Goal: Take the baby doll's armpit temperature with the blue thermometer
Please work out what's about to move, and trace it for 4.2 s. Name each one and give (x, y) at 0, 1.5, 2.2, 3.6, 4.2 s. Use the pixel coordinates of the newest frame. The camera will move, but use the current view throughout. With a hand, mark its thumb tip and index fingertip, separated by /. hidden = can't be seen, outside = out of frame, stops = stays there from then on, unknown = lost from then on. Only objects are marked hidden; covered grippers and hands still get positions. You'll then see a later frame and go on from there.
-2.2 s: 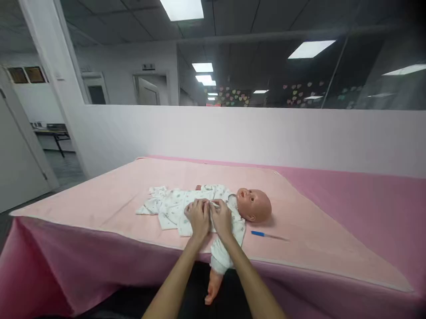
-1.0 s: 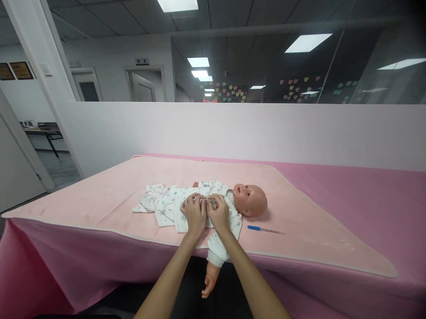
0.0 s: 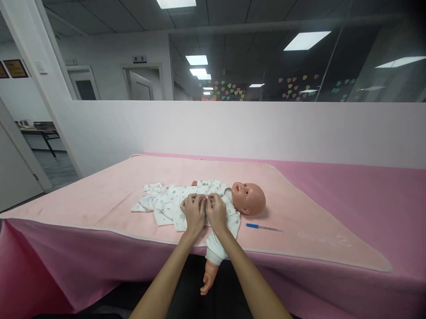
left hand: (204, 200)/(207, 198) (198, 199)/(202, 199) (189, 205)/(192, 203) (194, 205)/(196, 204) (193, 204)/(195, 204)
right hand: (210, 200)/(207, 198) (211, 198)/(208, 197) (196, 206)/(190, 202) stops

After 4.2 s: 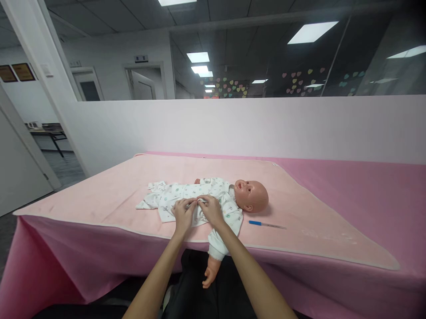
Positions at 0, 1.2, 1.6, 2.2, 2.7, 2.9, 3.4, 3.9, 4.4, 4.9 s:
blue-capped thermometer: (267, 224) (267, 224) (271, 230) (231, 178) hidden hidden hidden hidden hidden hidden
left hand: (195, 202)/(198, 202) (215, 189)/(218, 189) (213, 190)/(213, 196) (209, 161)/(209, 164) (216, 174)/(213, 173) (211, 181)/(214, 168) (196, 193)/(193, 198) (210, 175)/(206, 185) stops
right hand: (200, 201)/(196, 199) (276, 225)/(271, 223) (286, 230)/(282, 232) (240, 179)/(236, 182) (222, 176)/(222, 175) (226, 176)/(223, 177) (237, 191)/(230, 194) (252, 174)/(245, 179) (265, 175)/(259, 177) (255, 177)/(248, 181)

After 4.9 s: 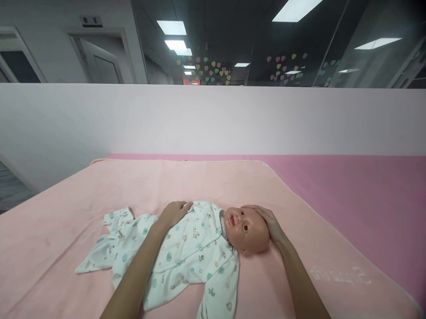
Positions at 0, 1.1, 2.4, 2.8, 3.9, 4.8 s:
left hand: (192, 202)/(191, 210) (177, 214)/(188, 201) (186, 214)/(190, 206) stops

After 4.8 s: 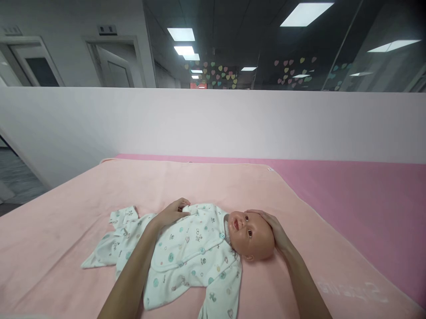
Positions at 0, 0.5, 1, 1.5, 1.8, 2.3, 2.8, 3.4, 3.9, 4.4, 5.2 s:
left hand: (190, 213)/(190, 207) (191, 213)/(190, 210) (191, 212)/(190, 212) (189, 210)/(190, 207) (186, 208)/(189, 210) (188, 209)/(188, 211) (188, 204)/(187, 210) (188, 205)/(189, 207) (189, 207)/(189, 208) (187, 210)/(190, 208) (189, 206)/(194, 207)
right hand: (260, 213)/(249, 213) (260, 212)/(249, 214) (281, 204)/(268, 205) (260, 212)/(249, 213) (260, 212)/(249, 213) (266, 209)/(255, 208) (260, 214)/(249, 212) (264, 210)/(253, 208) (264, 211)/(254, 208) (260, 213)/(249, 212) (262, 211)/(251, 210)

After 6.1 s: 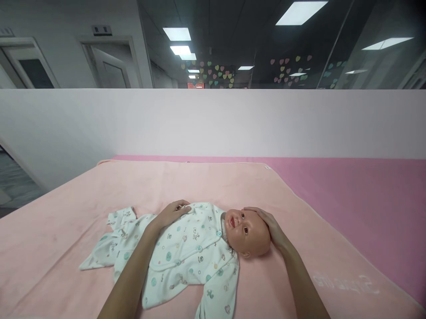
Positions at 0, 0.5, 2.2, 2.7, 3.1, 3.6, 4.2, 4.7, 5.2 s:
blue-capped thermometer: hidden hidden (213, 201) (198, 230) (189, 291) (274, 275) (272, 287) stops
left hand: (190, 207)/(192, 208) (205, 222)/(207, 212) (196, 205)/(198, 218) (216, 238)/(214, 241) (212, 237)/(212, 238) (205, 241)/(208, 240) (161, 275)/(169, 263) (141, 302)/(151, 285) (218, 230)/(222, 227)
right hand: (257, 210)/(246, 211) (257, 209)/(247, 209) (235, 208)/(229, 219) (244, 258)/(227, 267) outside/(223, 296) (303, 291)/(291, 279) (219, 252)/(210, 240) (218, 251)/(221, 228) (218, 245)/(220, 228)

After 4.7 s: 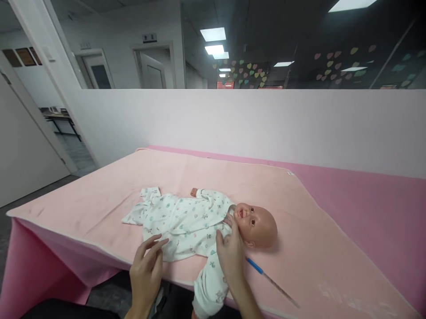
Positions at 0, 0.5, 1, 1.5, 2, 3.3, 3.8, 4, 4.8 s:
left hand: (160, 249)/(168, 241) (226, 215)/(230, 215) (216, 210)/(222, 206) (219, 212)/(226, 211) (221, 213)/(225, 218) (217, 219)/(225, 217) (217, 218)/(224, 217) (217, 218)/(224, 217) (216, 214)/(217, 220)
right hand: (222, 231)/(228, 214) (223, 226)/(228, 215) (221, 228)/(217, 225) (223, 221)/(219, 215) (224, 223)/(222, 219) (224, 221)/(224, 218) (225, 222)/(224, 221) (225, 222)/(225, 221) (221, 223)/(220, 218)

